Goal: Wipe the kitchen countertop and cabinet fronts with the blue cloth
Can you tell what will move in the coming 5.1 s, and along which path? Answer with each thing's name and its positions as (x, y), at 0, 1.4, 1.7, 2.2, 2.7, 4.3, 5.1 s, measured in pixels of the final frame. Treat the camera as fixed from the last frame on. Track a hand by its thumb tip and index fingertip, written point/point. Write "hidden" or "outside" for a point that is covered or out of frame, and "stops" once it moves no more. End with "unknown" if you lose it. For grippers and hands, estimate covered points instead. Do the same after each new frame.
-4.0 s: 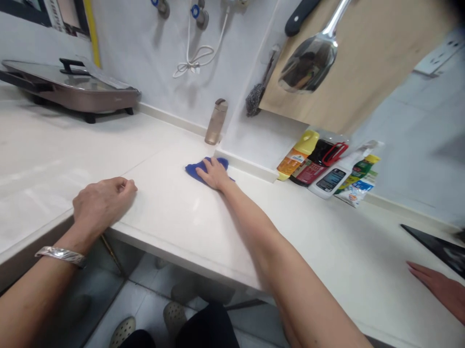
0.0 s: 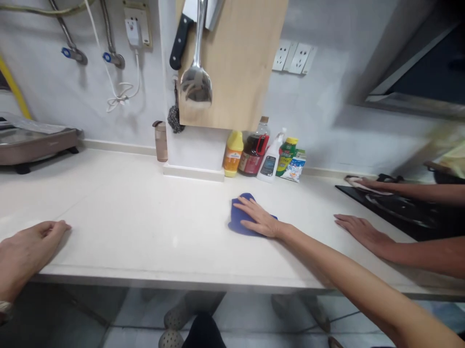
blue cloth: (247, 216) (243, 204) (240, 204) (243, 207) (213, 213) (205, 184) (233, 226)
right hand: (241, 222)/(234, 206) (242, 205)/(248, 199) (246, 203)/(251, 208) (249, 199)/(254, 198) (229, 221)/(225, 212) (217, 148)/(222, 148) (251, 207)/(248, 198)

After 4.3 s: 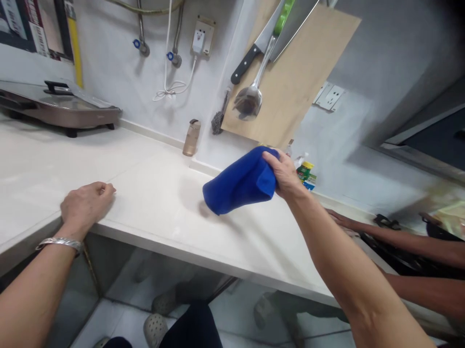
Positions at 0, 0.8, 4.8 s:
blue cloth: (241, 182) (246, 226) (279, 221)
right hand: (263, 154)/(263, 155) (267, 212)/(264, 204) (290, 211)/(287, 212)

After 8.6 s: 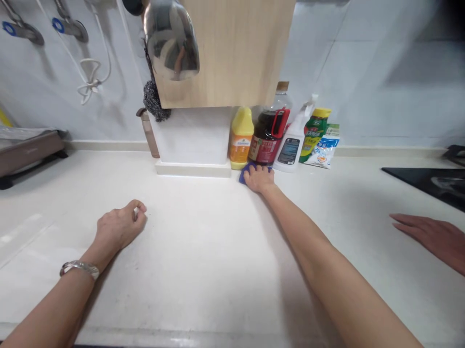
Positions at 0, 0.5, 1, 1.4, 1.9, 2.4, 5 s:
blue cloth: (253, 174) (242, 203) (246, 190) (247, 182) (266, 177) (263, 205) (341, 198)
right hand: (245, 172)/(251, 169) (239, 204)/(237, 192) (242, 190)/(241, 182) (246, 181)/(245, 174) (260, 174)/(263, 170) (260, 206)/(258, 193) (330, 201)/(327, 190)

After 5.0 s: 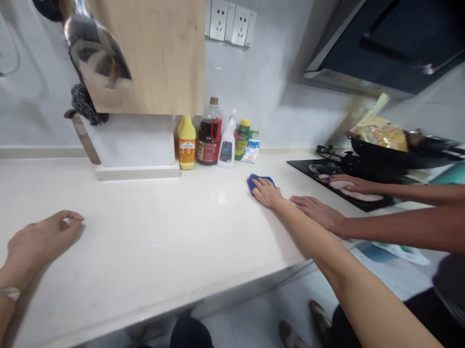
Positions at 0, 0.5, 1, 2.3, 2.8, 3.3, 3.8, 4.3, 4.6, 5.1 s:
blue cloth: (260, 185) (276, 228) (202, 248) (217, 175) (204, 173) (188, 213) (197, 197) (176, 188) (132, 193) (63, 191)
right hand: (254, 187)/(253, 180) (272, 238)/(267, 220) (186, 274)/(189, 240) (208, 179)/(213, 174) (195, 179)/(199, 172) (184, 228)/(183, 208) (187, 206)/(191, 194) (156, 193)/(171, 187) (111, 206)/(126, 195) (46, 203)/(59, 193)

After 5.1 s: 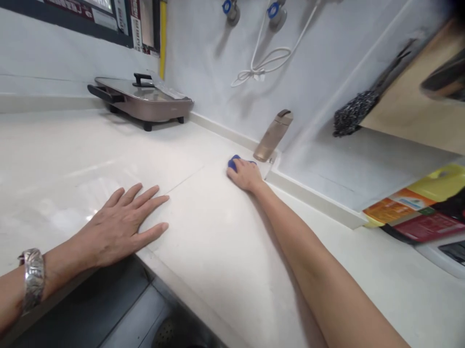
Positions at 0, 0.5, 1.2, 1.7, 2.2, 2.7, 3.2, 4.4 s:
blue cloth: (239, 165) (247, 168) (390, 274) outside outside (269, 277) (383, 278) (396, 245)
left hand: (161, 226)/(166, 199) (158, 224)/(164, 198) (143, 203)/(155, 187) (183, 195)/(174, 195) (207, 204)/(197, 196) (204, 205)/(195, 198) (201, 206)/(193, 198) (203, 201)/(191, 196)
right hand: (228, 169)/(232, 164) (233, 170)/(239, 164) (369, 283)/(363, 254) outside outside (250, 297)/(249, 251) (370, 282)/(358, 254) (385, 233)/(392, 235)

